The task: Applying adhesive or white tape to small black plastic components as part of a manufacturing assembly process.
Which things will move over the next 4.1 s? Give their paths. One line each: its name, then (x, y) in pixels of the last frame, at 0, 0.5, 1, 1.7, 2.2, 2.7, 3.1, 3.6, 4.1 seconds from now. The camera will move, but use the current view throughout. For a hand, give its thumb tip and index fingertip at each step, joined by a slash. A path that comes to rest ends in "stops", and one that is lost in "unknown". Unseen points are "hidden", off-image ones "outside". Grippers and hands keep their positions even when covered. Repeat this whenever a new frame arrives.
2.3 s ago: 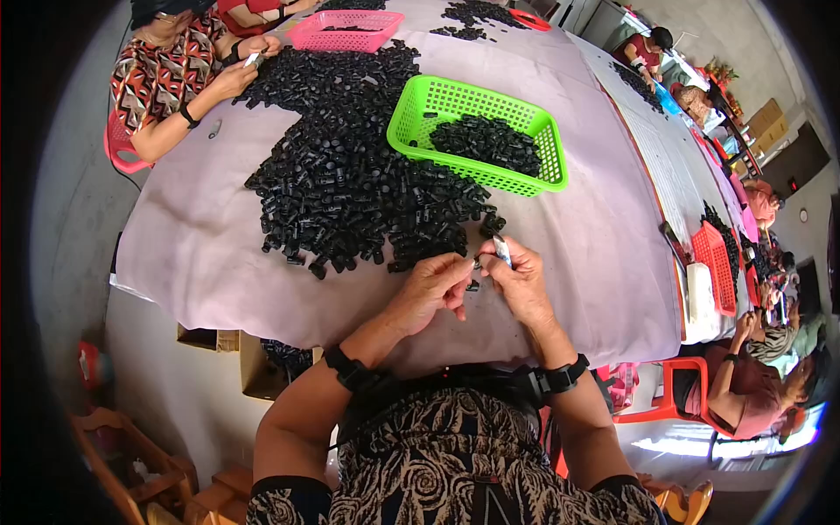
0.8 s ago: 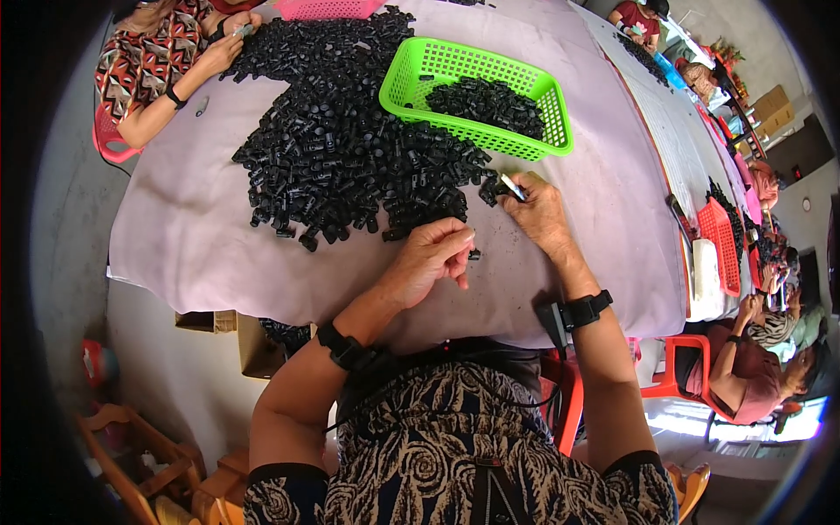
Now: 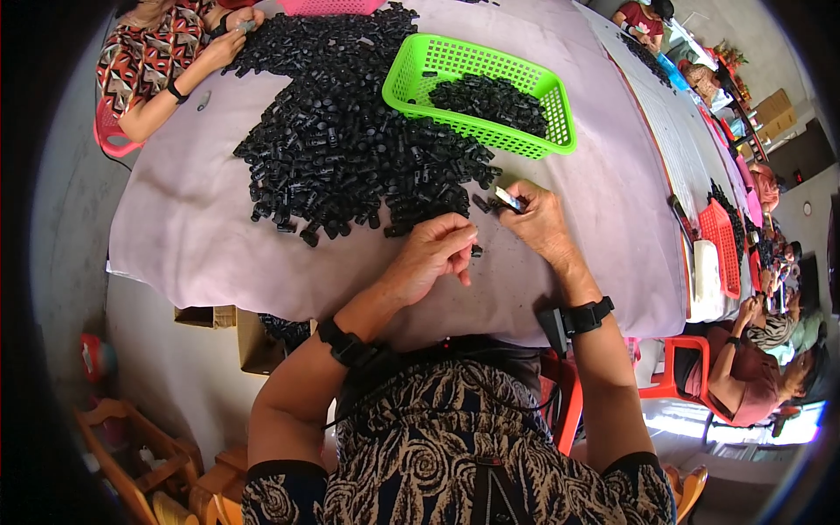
small knife with white taped handle: (508, 198) (493, 227) (493, 223) (498, 220) (494, 224) (500, 218) (489, 229) stops
small black plastic part: (495, 203) (476, 229) (475, 224) (474, 222) (475, 221) (473, 218) (467, 222) stops
left hand: (474, 231)/(475, 244) (470, 225)/(477, 229) (466, 222)/(475, 231) (462, 220)/(472, 232) (464, 221)/(471, 235) (463, 219)/(470, 233) (459, 217)/(469, 229) stops
right hand: (510, 209)/(514, 206) (491, 241)/(489, 234) (479, 233)/(481, 223) (476, 224)/(474, 218) (473, 230)/(474, 219) (475, 224)/(475, 212) (480, 237)/(483, 226) stops

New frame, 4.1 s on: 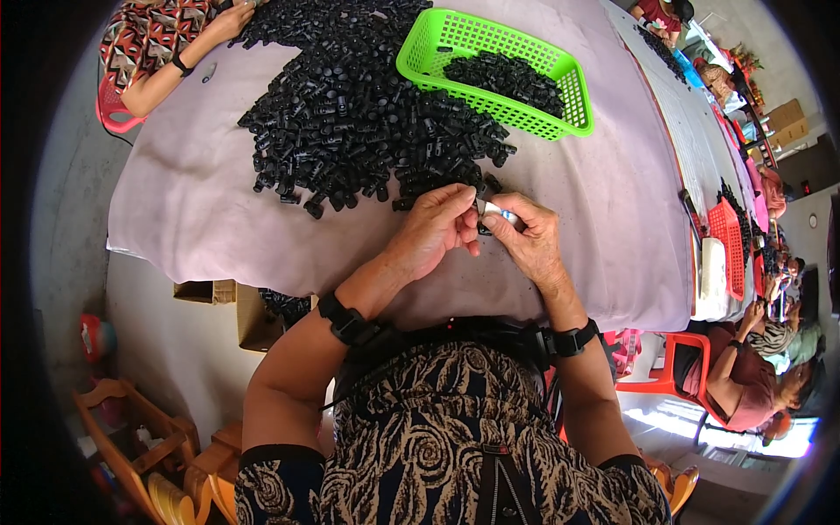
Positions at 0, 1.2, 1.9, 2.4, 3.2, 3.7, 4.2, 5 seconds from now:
small knife with white taped handle: (497, 211) (498, 212) (509, 196) (507, 208) (503, 215) (517, 196) (515, 195) (520, 200)
right hand: (486, 219)/(492, 207) (486, 219)/(493, 207) (499, 205)/(503, 201) (496, 217)/(501, 209) (490, 221)/(495, 212) (508, 205)/(507, 197) (491, 202)/(487, 195) (502, 204)/(500, 191)

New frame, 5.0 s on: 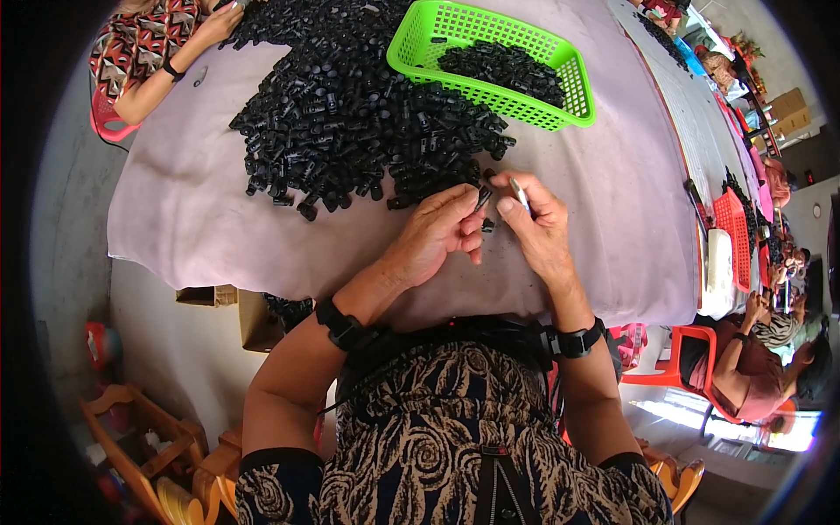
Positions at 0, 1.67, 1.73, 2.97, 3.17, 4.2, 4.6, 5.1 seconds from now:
small knife with white taped handle: (520, 196) (543, 182) (541, 183) (539, 122) (561, 80) (507, 203) (506, 206) (520, 194)
small black plastic part: (482, 198) (478, 199) (481, 199) (513, 138) (533, 85) hidden hidden hidden
left hand: (472, 193)/(481, 214) (473, 193)/(477, 222) (470, 191)/(476, 221) (458, 177)/(472, 211) (439, 169)/(455, 195) (462, 187)/(475, 192) (472, 192)/(486, 202) (470, 194)/(485, 198)
right hand: (500, 200)/(498, 186) (542, 184)/(533, 185) (538, 189)/(529, 191) (508, 139)/(515, 139) (533, 89)/(537, 81) (487, 208)/(497, 192) (480, 209)/(487, 191) (492, 197)/(490, 188)

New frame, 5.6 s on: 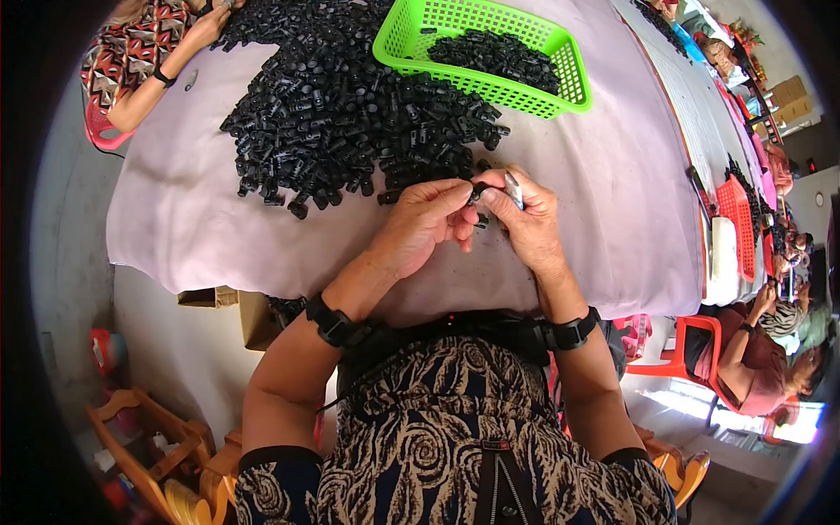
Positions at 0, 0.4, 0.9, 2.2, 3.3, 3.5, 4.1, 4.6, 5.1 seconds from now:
small knife with white taped handle: (513, 190) (521, 187) (485, 190) (519, 165) (510, 195) (514, 192) (491, 197) (490, 199) (510, 179)
left hand: (465, 186)/(480, 198) (469, 189)/(484, 203) (455, 176)/(468, 192) (456, 178)/(468, 204) (469, 187)/(480, 208) (469, 185)/(480, 209) (454, 176)/(465, 203) (453, 175)/(461, 201) (459, 178)/(469, 206)
right hand: (481, 196)/(479, 183) (491, 188)/(483, 186) (484, 199)/(483, 187) (519, 172)/(510, 180) (482, 196)/(482, 189) (485, 194)/(483, 188) (482, 202)/(479, 197) (475, 206)/(477, 200) (495, 188)/(498, 184)

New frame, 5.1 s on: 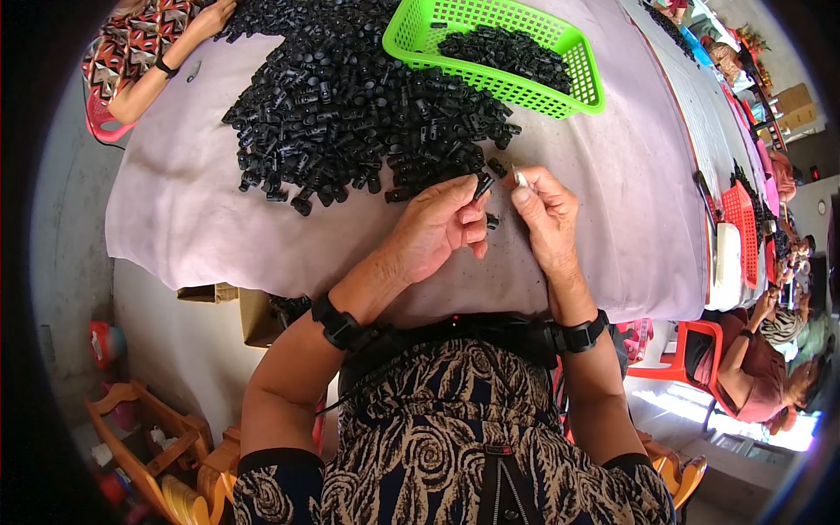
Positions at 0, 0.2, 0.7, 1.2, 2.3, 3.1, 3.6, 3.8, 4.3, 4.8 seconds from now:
small knife with white taped handle: (521, 180) (510, 194) (523, 182) (562, 57) (526, 184) (512, 188) stops
small black plastic part: (482, 185) (495, 190) (495, 195) (533, 62) hidden hidden hidden hidden hidden hidden
small black plastic part: (492, 222) (492, 222) (492, 222) (492, 222) (494, 189) (484, 182) stops
left hand: (469, 178)/(479, 207) (480, 186)/(488, 207) (482, 188)/(490, 209) (463, 172)/(475, 199) (467, 174)/(476, 185) (471, 176)/(483, 191) (470, 178)/(480, 199) (472, 177)/(482, 198) (467, 173)/(478, 198) (470, 174)/(475, 208)
right hand: (506, 189)/(508, 185) (490, 200)/(494, 188) (503, 190)/(499, 191) (539, 63)/(538, 68) (503, 194)/(500, 185) (484, 191)/(482, 177) (489, 186)/(480, 178) (484, 191)/(481, 180) (484, 193)/(483, 172) (489, 192)/(484, 180)

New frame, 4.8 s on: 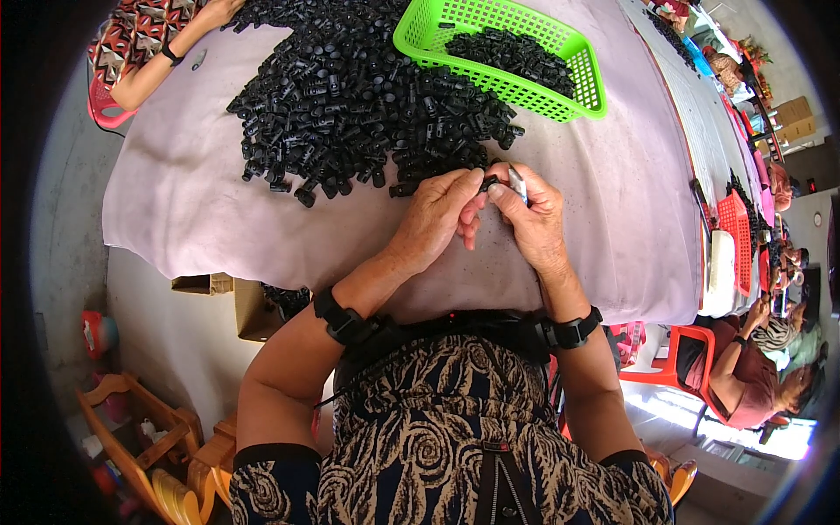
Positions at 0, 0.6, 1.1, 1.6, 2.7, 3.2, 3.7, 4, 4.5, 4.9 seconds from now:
small knife with white taped handle: (518, 185) (525, 178) (523, 181) (523, 181) (520, 183) (495, 190) (492, 192) (493, 191) (493, 188) (534, 164)
small black plastic part: (490, 182) (496, 188) (494, 189) (492, 188) (486, 183) (471, 176) (469, 176) (470, 177) (470, 175) (471, 170)
left hand: (476, 172)/(479, 205) (486, 185)/(495, 192) (486, 186)/(496, 197) (484, 182)/(491, 201) (477, 176)/(485, 197) (463, 164)/(474, 184) (458, 162)/(467, 182) (458, 161)/(465, 185) (461, 163)/(468, 186) (462, 165)/(474, 191)
right hand: (493, 190)/(489, 178) (502, 183)/(499, 187) (495, 181)/(496, 188) (497, 180)/(495, 185) (492, 183)/(495, 180) (484, 194)/(486, 186) (478, 198)/(480, 186) (478, 198)/(480, 187) (480, 196)/(484, 191) (524, 169)/(525, 170)

